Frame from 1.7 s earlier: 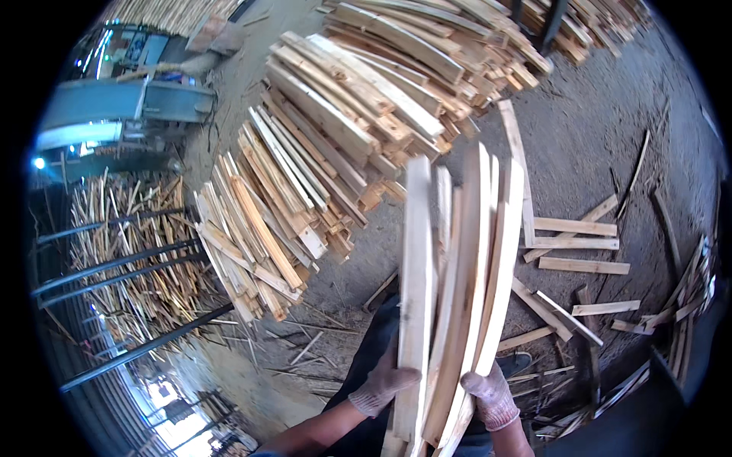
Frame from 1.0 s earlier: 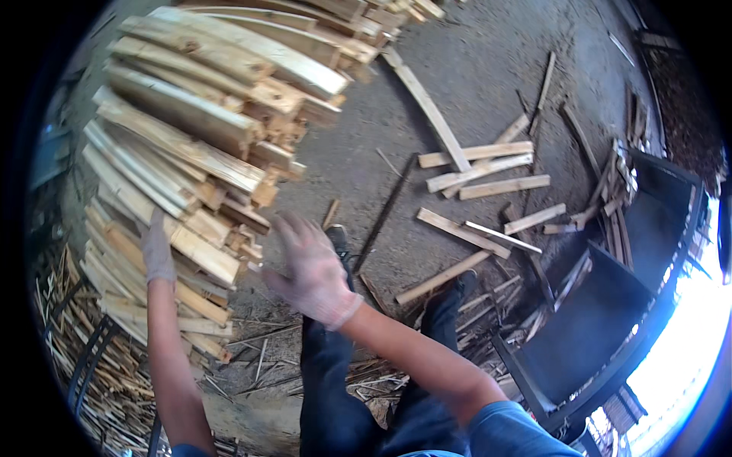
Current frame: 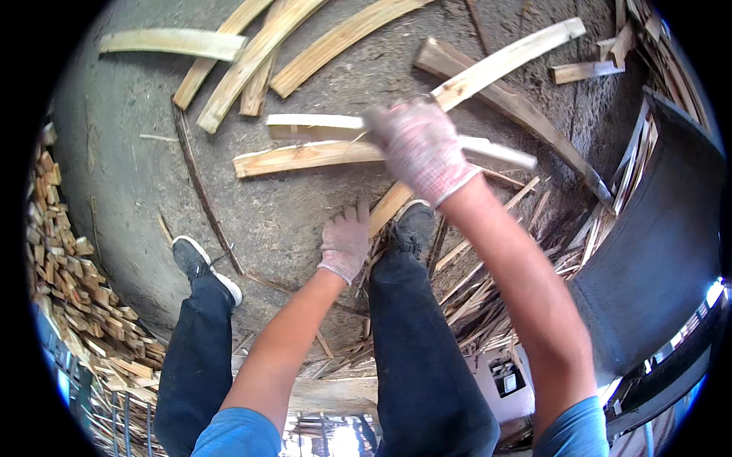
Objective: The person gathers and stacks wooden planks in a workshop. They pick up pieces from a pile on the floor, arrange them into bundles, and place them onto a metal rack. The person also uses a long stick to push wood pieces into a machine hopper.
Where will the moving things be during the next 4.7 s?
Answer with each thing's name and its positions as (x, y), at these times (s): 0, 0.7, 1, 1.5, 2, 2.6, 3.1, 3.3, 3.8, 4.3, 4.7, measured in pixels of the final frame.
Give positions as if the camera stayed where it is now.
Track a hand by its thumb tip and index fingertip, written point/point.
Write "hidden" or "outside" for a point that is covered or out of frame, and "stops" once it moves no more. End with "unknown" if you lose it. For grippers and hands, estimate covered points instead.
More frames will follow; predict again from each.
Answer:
yellowish wooden plank: (383, 213) (367, 268) (318, 275) (330, 183) (175, 349) (133, 307) (114, 307) (111, 308) (106, 309) (98, 308) (104, 301)
pale wooden plank: (337, 153) (337, 153) (337, 153) (356, 187) (190, 341) (155, 305) (124, 304) (117, 305) (107, 307) (100, 307) (109, 298)
pair of pale wooden planks: (400, 135) (498, 83) (529, 158) (518, 177) (183, 297) (162, 280) (128, 280) (118, 286) (107, 286) (100, 284) (110, 278)
flat wooden plank: (343, 40) (343, 40) (343, 40) (343, 40) (343, 40) (364, 43) (195, 10) (131, 34) (124, 46) (181, 27) (165, 15)
left hand: (367, 242)/(358, 201) (360, 292)/(352, 264) (303, 292)/(304, 262) (310, 196)/(313, 171) (235, 359)/(256, 342) (204, 358)/(210, 347) (177, 351)/(188, 315) (170, 351)/(179, 317) (157, 348)/(167, 311) (147, 341)/(162, 312) (160, 342)/(168, 308)
right hand: (383, 137)/(383, 131) (478, 63)/(524, 72) (518, 150)/(522, 146) (486, 214)/(508, 189) (194, 321)/(213, 267) (352, 88)/(355, 95) (237, 55)/(236, 46) (182, 37)/(168, 49) (169, 49)/(168, 63) (224, 60)/(227, 58) (225, 51)/(234, 3)

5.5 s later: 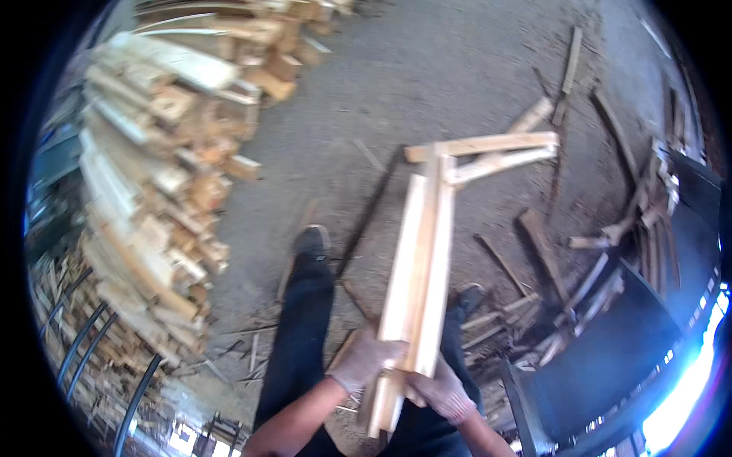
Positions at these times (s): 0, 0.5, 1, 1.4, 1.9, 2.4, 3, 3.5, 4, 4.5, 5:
yellowish wooden plank: (397, 299) (138, 289) hidden hidden hidden hidden hidden hidden hidden hidden hidden
pale wooden plank: (412, 299) (152, 279) hidden hidden hidden hidden hidden hidden hidden hidden hidden
pair of pale wooden planks: (430, 280) (157, 235) hidden hidden hidden hidden hidden hidden hidden hidden hidden
flat wooden plank: (435, 280) (103, 253) hidden hidden hidden hidden hidden hidden hidden hidden hidden
small bunch of wooden planks: (492, 154) (492, 154) (492, 154) (493, 161) (501, 216) (432, 293) (368, 323) (398, 317) (398, 324) (395, 336) (406, 345)
left hand: (407, 344)/(406, 324) (232, 374)/(231, 367) (185, 331)/(173, 322) (270, 361)/(261, 352) (243, 359)/(235, 354) (153, 313)/(157, 315) (119, 276)/(118, 277) (130, 274)/(117, 257) (168, 293)/(145, 292) (224, 339)/(199, 317) (215, 359)/(215, 352)
right hand: (407, 375)/(415, 352) (226, 404)/(215, 336) (344, 282)/(364, 269) (480, 137)/(503, 164) (482, 226)/(491, 226) (433, 322)/(443, 307) (367, 362)/(388, 345) (400, 368)/(414, 350) (399, 370)/(411, 356) (399, 373)/(410, 357) (409, 375)/(418, 358)

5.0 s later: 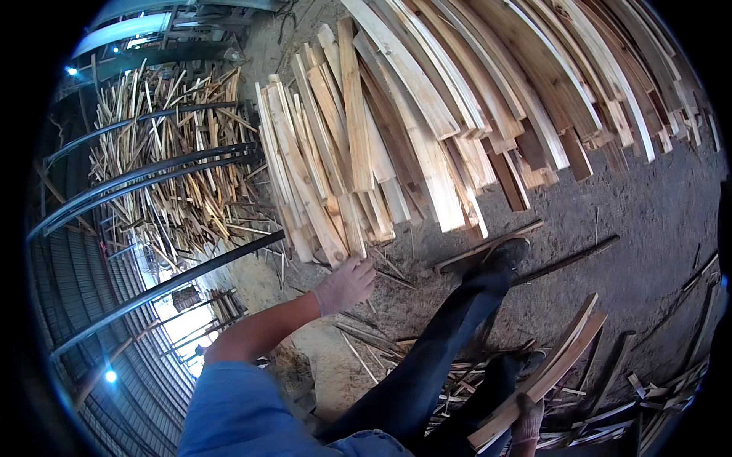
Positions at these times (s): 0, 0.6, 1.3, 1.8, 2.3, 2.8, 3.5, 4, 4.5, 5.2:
small bunch of wooden planks: (547, 375) (540, 404) (522, 415) (544, 445) outside outside hidden hidden hidden hidden
narrow tan wooden plank: (347, 217) (357, 288) (433, 319) (521, 389) outside outside hidden hidden hidden hidden
left hand: (362, 288)/(367, 282) (405, 351)/(411, 347) (447, 431)/(455, 422) outside outside outside (541, 443)/(563, 424) (555, 433)/(574, 403) (619, 380)/(628, 350) unknown
right hand: (521, 396)/(527, 387) (515, 410)/(523, 402) (499, 412)/(496, 399) (491, 437)/(480, 410) outside/(479, 456) outside outside unknown

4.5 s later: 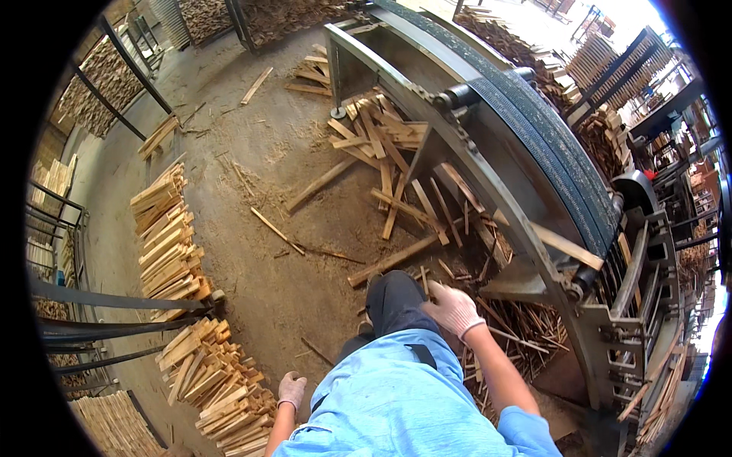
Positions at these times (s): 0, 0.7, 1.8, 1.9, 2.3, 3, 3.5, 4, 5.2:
left hand: (303, 379)/(297, 375) (276, 296)/(270, 295) (307, 108)/(310, 111) (300, 113)/(303, 117) (294, 120)/(299, 123) (257, 143)/(262, 149) (265, 138)/(270, 143) (282, 134)/(286, 140) (275, 163)/(274, 169)
right hand: (426, 305)/(434, 290) (390, 198)/(395, 201) (387, 158)/(393, 168) (387, 160)/(393, 171) (384, 165)/(390, 175) (379, 164)/(385, 174) (372, 176)/(379, 187) (341, 171)/(348, 177) (300, 165)/(297, 171)

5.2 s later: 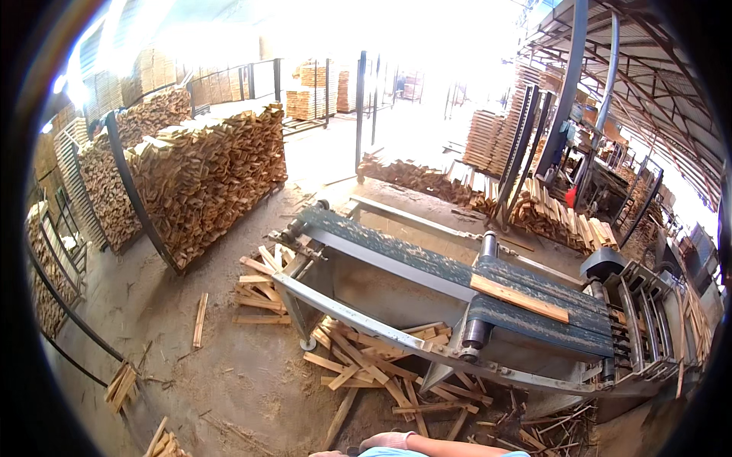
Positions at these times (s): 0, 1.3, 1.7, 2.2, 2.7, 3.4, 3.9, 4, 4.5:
bunch of knotty planks: hidden (396, 345) (393, 342) (385, 361) (334, 403) (329, 406) (329, 400) stops
pale wide plank: hidden (356, 357) (356, 357) (356, 357) (356, 357) (352, 364) (330, 405) (329, 413) (319, 408)
left hand: outside outside (384, 447)/(385, 449) (386, 419)/(388, 420) (371, 420)/(370, 422) (367, 418)/(358, 423) (344, 412)/(345, 415) (344, 420)/(340, 424) (348, 380)/(346, 384)
right hand: (365, 450)/(360, 451) (390, 398)/(396, 394) (407, 346)/(403, 327) (390, 366)/(400, 359) (346, 415)/(352, 413) (388, 377)/(394, 366) (363, 406)/(363, 392) (359, 391)/(353, 375) (353, 375)/(352, 366)

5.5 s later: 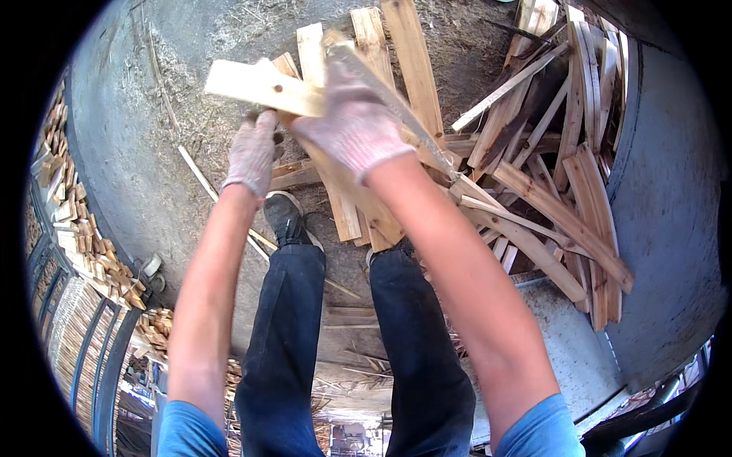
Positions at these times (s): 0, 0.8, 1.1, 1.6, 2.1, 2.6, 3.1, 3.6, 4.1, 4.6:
tan wooden plank: (343, 177) (332, 143) (366, 128) stops
thin pale wood strip: (395, 109) (363, 102) (323, 101) (312, 207) (230, 197) (230, 197) (230, 197) hidden hidden hidden
bunch of thin wood and bark strips: hidden (504, 85) (504, 85) (504, 85) (501, 101) (467, 131) (418, 201) (187, 189) (202, 157) (202, 157)
dark thin wood strip: hidden hidden hidden hidden hidden hidden hidden (484, 132) (471, 154) (299, 159)
left hand: (274, 111)/(276, 114) (341, 169)/(358, 154) (350, 199)/(342, 170) (358, 228)/(364, 223) (486, 119)/(471, 89) (482, 171)/(447, 145) (396, 267)/(380, 245) (197, 188)/(206, 192) (258, 206)/(234, 184) (311, 200)/(306, 197)
right hand: (297, 117)/(330, 95) (384, 170)/(389, 168) (359, 185)/(365, 182) (478, 170)/(526, 159) (490, 139)/(502, 147) (421, 190)/(430, 180) (347, 319)/(361, 293) (450, 171)/(483, 176) (443, 173)/(449, 178) (360, 287)/(389, 236)

